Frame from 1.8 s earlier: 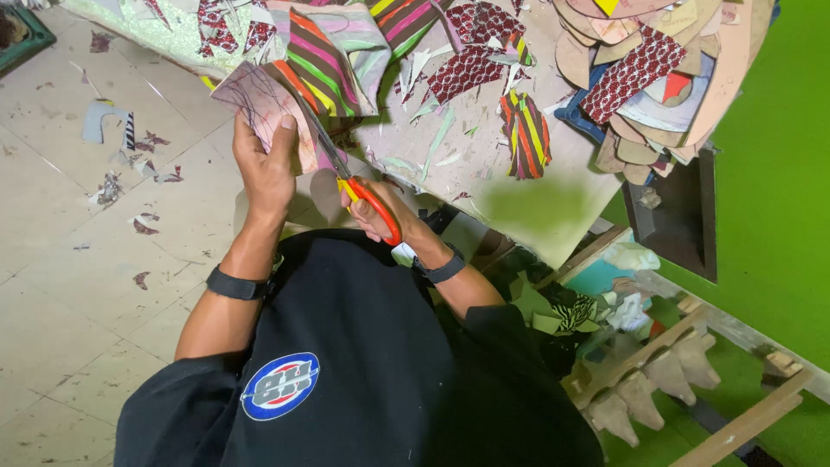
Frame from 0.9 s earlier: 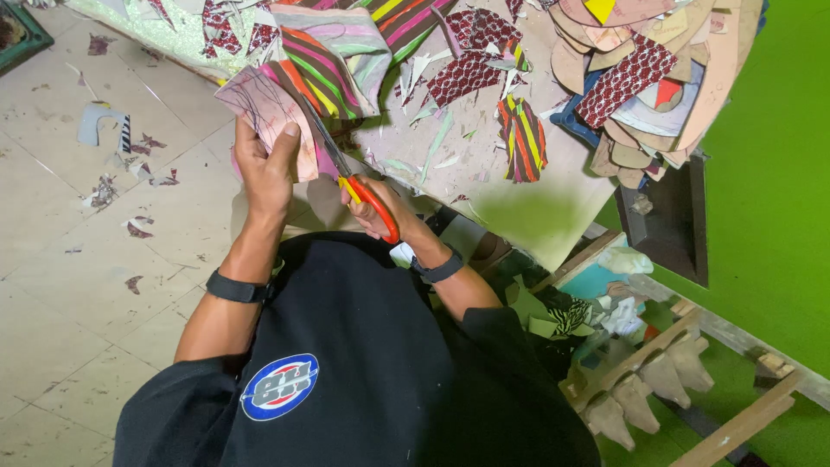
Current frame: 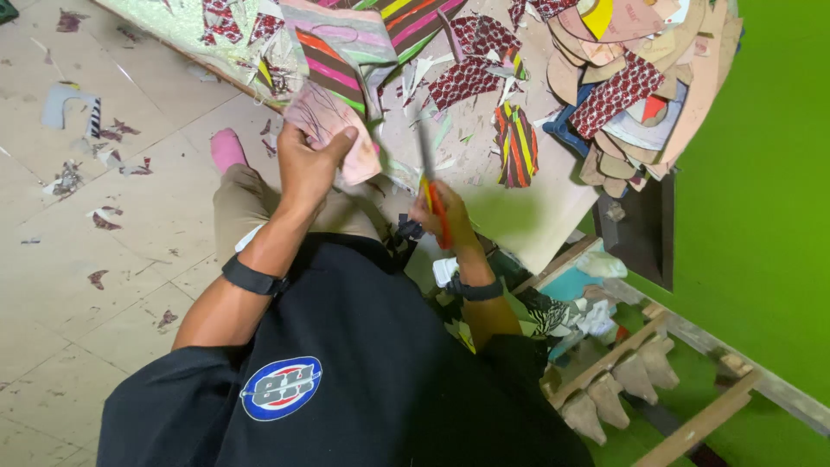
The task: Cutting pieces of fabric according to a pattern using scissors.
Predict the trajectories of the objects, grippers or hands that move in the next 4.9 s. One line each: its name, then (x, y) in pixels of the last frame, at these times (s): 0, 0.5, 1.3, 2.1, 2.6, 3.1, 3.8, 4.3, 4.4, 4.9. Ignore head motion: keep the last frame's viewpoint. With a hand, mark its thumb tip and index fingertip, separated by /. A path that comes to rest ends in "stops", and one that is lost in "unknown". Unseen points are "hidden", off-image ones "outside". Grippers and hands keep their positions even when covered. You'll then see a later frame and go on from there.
orange and yellow handled scissors: (431, 184) (409, 131) (391, 137) (370, 143) (367, 160) (353, 164) (377, 195) (363, 194) stops
pink curved pattern template: (335, 128) (346, 141) (330, 133) (313, 132) (305, 130) (307, 130) (294, 106) (302, 110) stops
large multicolored striped fabric: (345, 49) (320, 58) (321, 56) (326, 56) (322, 57) (326, 59) (331, 56) stops
left hand: (349, 130)/(333, 105) (360, 140)/(345, 120) (311, 114)/(305, 92) (312, 123)/(307, 110) (299, 118)/(286, 100) (296, 112)/(289, 104) (280, 91)/(270, 79) (288, 93)/(277, 81) stops
right hand: (408, 214)/(415, 204) (371, 157)/(384, 149) (356, 150)/(376, 149) (339, 160)/(361, 156) (339, 174)/(353, 171) (331, 177)/(344, 174) (380, 227)/(371, 206) (363, 236)/(361, 213) stops

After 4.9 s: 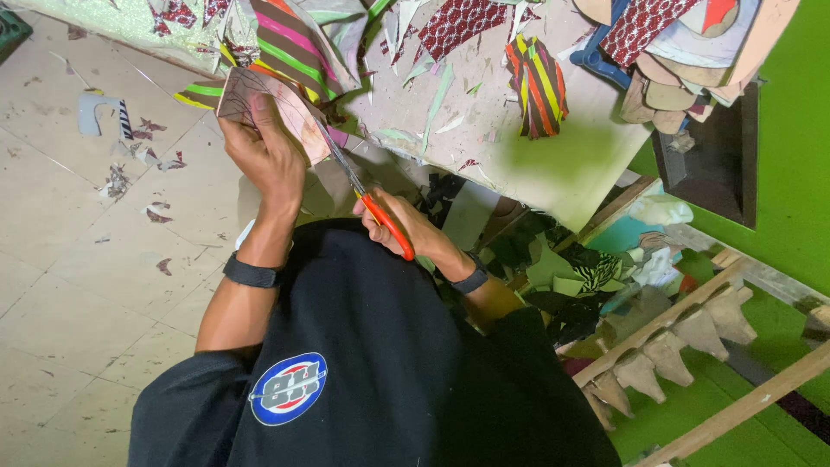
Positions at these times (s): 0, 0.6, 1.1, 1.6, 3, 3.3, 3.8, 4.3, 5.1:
orange and yellow handled scissors: (359, 189) (359, 189) (358, 188) (356, 186) (356, 180) (357, 178) stops
pink curved pattern template: (279, 110) (280, 110) (282, 110) (283, 110) (286, 109) (288, 107) (292, 109) stops
left hand: (259, 96)/(247, 82) (261, 96)/(246, 79) (261, 96)/(249, 81) (261, 95)/(251, 81) (265, 93)/(257, 81) (266, 95)/(254, 80) (267, 93)/(260, 80) (268, 96)/(263, 83) (274, 99)/(266, 86)

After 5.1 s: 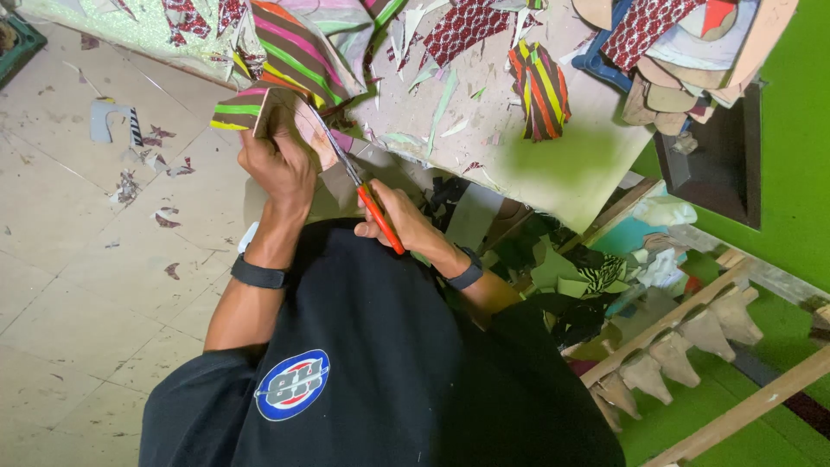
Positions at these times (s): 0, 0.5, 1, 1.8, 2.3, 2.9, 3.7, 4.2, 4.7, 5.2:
orange and yellow handled scissors: (357, 180) (356, 181) (355, 176) (355, 177) (356, 177) (357, 177) (381, 180) (418, 184) (419, 155) (362, 175)
pink curved pattern template: (297, 122) (297, 124) (286, 119) (284, 117) (288, 119) (292, 121) (273, 117) (322, 142) (291, 77) (271, 54)
large multicolored striped fabric: (306, 52) (306, 52) (308, 51) (308, 48) (310, 49) (309, 51) (318, 60) (379, 101) (369, 90) (264, 136)
left hand: (275, 111)/(267, 98) (276, 109)/(269, 97) (264, 105)/(253, 87) (263, 101)/(250, 86) (269, 105)/(257, 88) (271, 108)/(262, 92) (255, 101)/(239, 77) (309, 126)/(300, 96) (291, 88)/(281, 17) (259, 42)/outside
right hand: (352, 233)/(362, 204) (352, 231)/(363, 206) (376, 228)/(360, 208) (351, 231)/(359, 199) (354, 230)/(361, 202) (356, 236)/(363, 202) (380, 229)/(388, 203) (410, 214)/(422, 198) (409, 180)/(411, 171) (343, 196)/(354, 181)

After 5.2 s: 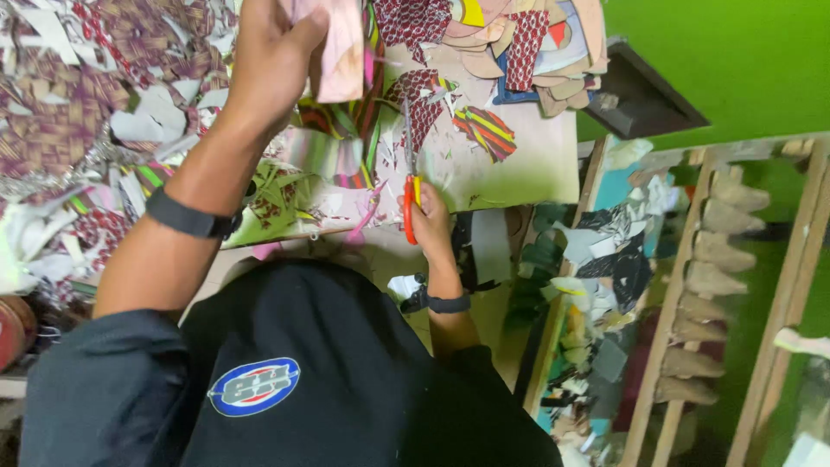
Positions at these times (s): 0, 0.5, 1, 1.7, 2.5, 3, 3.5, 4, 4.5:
orange and yellow handled scissors: (411, 175) (364, 211) (332, 239) (346, 209) (355, 183) (358, 171) stops
pink curved pattern template: (333, 39) (274, 148) (255, 154) (289, 156) (287, 146) (285, 142) stops
large multicolored striped fabric: (340, 110) (342, 117) (304, 128) (326, 119) (325, 105) (322, 94) stops
left hand: (325, 31)/outside (277, 154)/(266, 120) (265, 171)/(241, 131) (306, 169)/(294, 144) (304, 157)/(288, 136) (303, 154)/(283, 132) (300, 149)/(282, 124) stops
right hand: (403, 198)/(407, 187) (362, 235)/(364, 224) (336, 274)/(332, 259) (359, 238)/(346, 229) (378, 204)/(355, 209) (403, 181)/(357, 204) (399, 184)/(358, 200) (370, 190)/(366, 207) (376, 204)/(368, 202)

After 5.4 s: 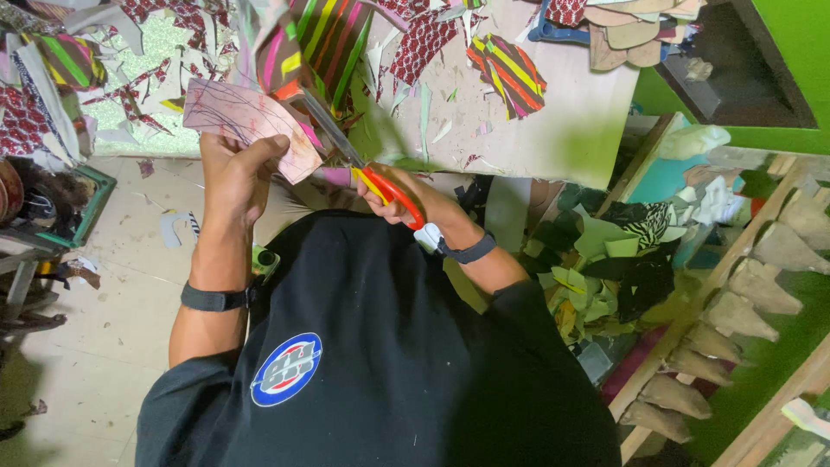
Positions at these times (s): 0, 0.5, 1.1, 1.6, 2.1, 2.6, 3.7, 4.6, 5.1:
orange and yellow handled scissors: (357, 162) (372, 171) (366, 166) (380, 162) (374, 162) (360, 159) (351, 157) (350, 152) (358, 153)
pink curved pattern template: (257, 122) (260, 129) (261, 139) (265, 143) (272, 141) (265, 134) (267, 138) (277, 141) (274, 139)
large multicolored striped fabric: (309, 54) (296, 57) (289, 64) (291, 58) (307, 56) (299, 56) (295, 54) (299, 52) (298, 48)
left hand: (281, 141)/(259, 101) (281, 149)/(264, 112) (283, 157)/(263, 120) (290, 156)/(274, 127) (296, 157)/(273, 118) (289, 155)/(258, 105) (290, 163)/(261, 111) (301, 168)/(271, 111) (297, 166)/(267, 106)
right hand: (369, 192)/(367, 194) (393, 203)/(379, 198) (390, 182)/(382, 192) (413, 179)/(399, 188) (394, 157)/(394, 189) (381, 156)/(380, 185) (383, 182)/(375, 183) (390, 181)/(371, 181) (377, 158)/(382, 176)

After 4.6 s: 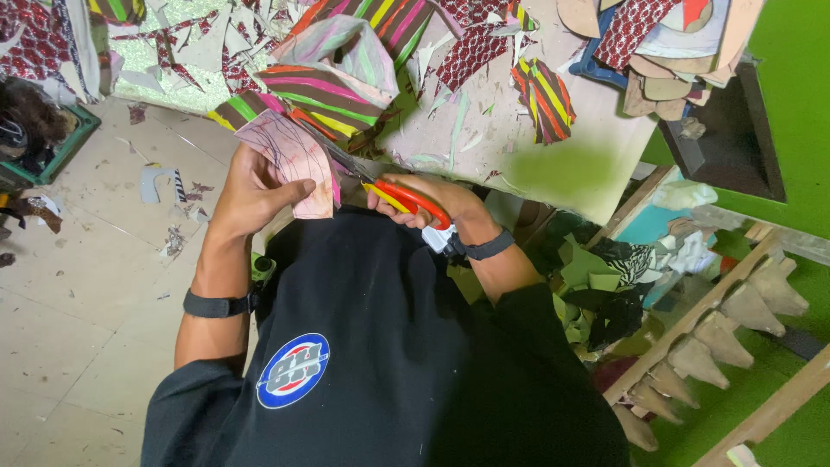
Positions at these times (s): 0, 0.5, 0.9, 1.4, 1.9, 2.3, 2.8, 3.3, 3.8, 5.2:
orange and yellow handled scissors: (363, 179) (367, 174) (366, 170) (354, 176) (351, 173) stops
pink curved pattern template: (293, 156) (291, 154) (281, 147) (271, 152) (267, 146) (266, 145) (265, 144) (263, 145) (263, 148) (274, 154)
left hand: (311, 186)/(293, 125) (308, 184)/(290, 120) (300, 178)/(278, 116) (278, 143)/(270, 115) (278, 136)/(261, 104) (277, 138)/(258, 105) (276, 135)/(257, 100) (275, 134)/(256, 99) (275, 137)/(258, 103) (287, 144)/(274, 111)
right hand: (397, 216)/(377, 208) (384, 183)/(385, 201) (385, 210)/(379, 202) (379, 222)/(365, 206) (377, 219)/(360, 203) (374, 210)/(358, 202) (371, 202)/(359, 200) (373, 209)/(365, 200) (383, 221)/(365, 203) (368, 200)/(361, 199)

